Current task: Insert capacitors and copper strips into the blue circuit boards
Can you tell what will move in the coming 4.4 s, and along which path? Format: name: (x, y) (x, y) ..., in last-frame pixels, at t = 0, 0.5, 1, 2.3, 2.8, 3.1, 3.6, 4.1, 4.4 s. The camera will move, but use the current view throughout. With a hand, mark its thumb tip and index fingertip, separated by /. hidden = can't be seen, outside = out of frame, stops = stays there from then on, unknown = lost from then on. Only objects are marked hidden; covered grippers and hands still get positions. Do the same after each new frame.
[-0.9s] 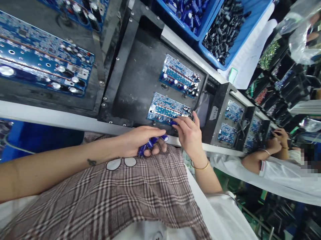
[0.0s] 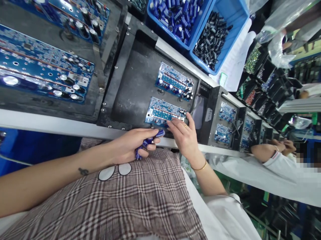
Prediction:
handful of blue capacitors: (146, 143) (139, 149) (137, 148) (155, 137) hidden hidden hidden hidden hidden
black tray with two blue circuit boards: (225, 123) (225, 123) (225, 123) (225, 123) (225, 123) (225, 123) (217, 120) (204, 114) (181, 107)
blue capacitor: hidden hidden hidden (166, 131) (183, 127) (189, 126) (198, 123) (176, 115) (133, 102)
blue capacitor: (160, 133) (160, 123) (155, 122) hidden hidden hidden hidden hidden hidden
left hand: (160, 133)/(160, 135) (157, 139)/(159, 140) (153, 136)/(153, 138) (170, 115)/(170, 121) (191, 30)/(188, 10) (188, 41)/(186, 21) (188, 30)/(189, 13) (188, 22)/(191, 14) (182, 29)/(187, 20)
right hand: (171, 131)/(166, 123) (163, 125)/(160, 121) (162, 128)/(156, 122) (175, 138)/(170, 128) unknown

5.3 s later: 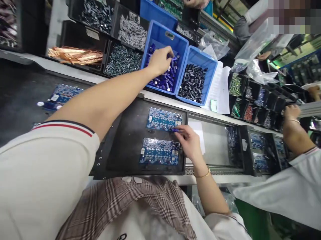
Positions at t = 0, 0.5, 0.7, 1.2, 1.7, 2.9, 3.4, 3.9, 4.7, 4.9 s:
handful of blue capacitors: (168, 57) (139, 120) (135, 143) (139, 145) (140, 145) (137, 151) (133, 153) (135, 149) (133, 153) (137, 175)
blue capacitor: (176, 130) (171, 127) (169, 127) (169, 128) hidden hidden hidden hidden hidden hidden
blue capacitor: hidden (156, 110) (151, 132) (153, 134) (155, 134) hidden hidden hidden hidden hidden
blue capacitor: hidden hidden hidden hidden hidden hidden hidden hidden (140, 142) (161, 154)
left hand: (173, 59)/(173, 56) (151, 110)/(156, 105) (149, 132)/(151, 128) (151, 135)/(153, 132) (153, 135)/(153, 132) (148, 140)/(153, 139) (149, 144)/(150, 146) (143, 138)/(147, 140) (141, 138)/(141, 148) (150, 163)/(153, 170)
right hand: (175, 133)/(174, 128) (170, 128)/(168, 127) (169, 128)/(168, 126) (168, 129)/(168, 127) (159, 135)/(158, 128) (159, 128)/(157, 127) (149, 136)/(143, 134) (152, 125)/(148, 125) (146, 140)/(139, 132) (161, 160)/(158, 155)

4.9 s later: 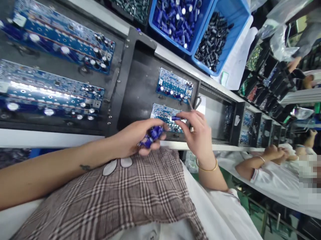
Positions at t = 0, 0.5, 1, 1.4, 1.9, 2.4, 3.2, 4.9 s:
handful of blue capacitors: (152, 136) (152, 156) (151, 153) (148, 156) (143, 156) (144, 156) hidden hidden
blue capacitor: (176, 118) (175, 129) hidden hidden hidden hidden hidden hidden
left hand: (166, 125)/(168, 132) (168, 145)/(165, 151) (163, 141)/(165, 144) (160, 146)/(165, 150) (156, 147)/(158, 146) (154, 140)/(156, 150) outside (312, 58)/(309, 43)
right hand: (176, 123)/(172, 120) (176, 131)/(174, 129) (173, 135)/(170, 130) (166, 130)/(164, 127) (165, 131)/(162, 126) (157, 137)/(154, 132) (158, 131)/(151, 126) unknown

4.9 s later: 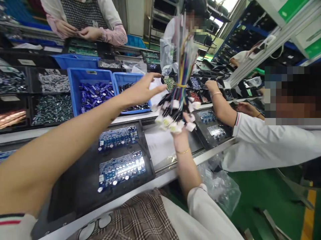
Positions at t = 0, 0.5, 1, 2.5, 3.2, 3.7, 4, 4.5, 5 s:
handful of black capacitors: hidden hidden (134, 96) (118, 163) (118, 166) (123, 164) (118, 165) stops
wire bundle with white connectors: hidden (170, 87) (167, 91) (139, 100) (139, 100) hidden hidden hidden hidden
left hand: (160, 87)/(159, 79) (144, 101)/(139, 93) (139, 97)/(140, 96) (125, 150)/(126, 152) (126, 150)/(127, 152) (128, 150)/(132, 149) (125, 149)/(125, 150) (125, 149)/(126, 153) (126, 145)/(125, 156)

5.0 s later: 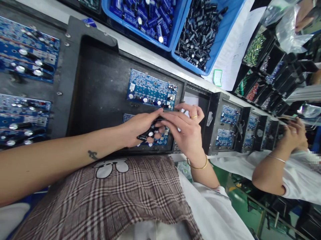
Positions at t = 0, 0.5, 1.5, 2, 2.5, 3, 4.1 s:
handful of black capacitors: (150, 132) (149, 130) (141, 141) (146, 160) (141, 170) (142, 171) (138, 177)
left hand: (163, 109)/(160, 124) (166, 118)/(168, 118) (157, 127)/(161, 126) (160, 144)/(164, 149) (158, 160)/(163, 161) (160, 157)/(163, 162) (157, 165)/(153, 169)
right hand: (170, 114)/(166, 109) (177, 102)/(172, 101) (176, 109)/(174, 109) (167, 143)/(161, 137) (167, 137)/(162, 132) (168, 163)/(156, 155) (148, 129)/(139, 125)

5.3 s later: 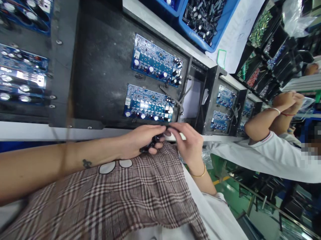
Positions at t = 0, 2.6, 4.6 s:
left hand: (167, 128)/(168, 134) (174, 85)/(170, 88) (146, 127)/(152, 131)
right hand: (173, 128)/(169, 121) (172, 124)/(169, 121) (177, 108)/(175, 108)

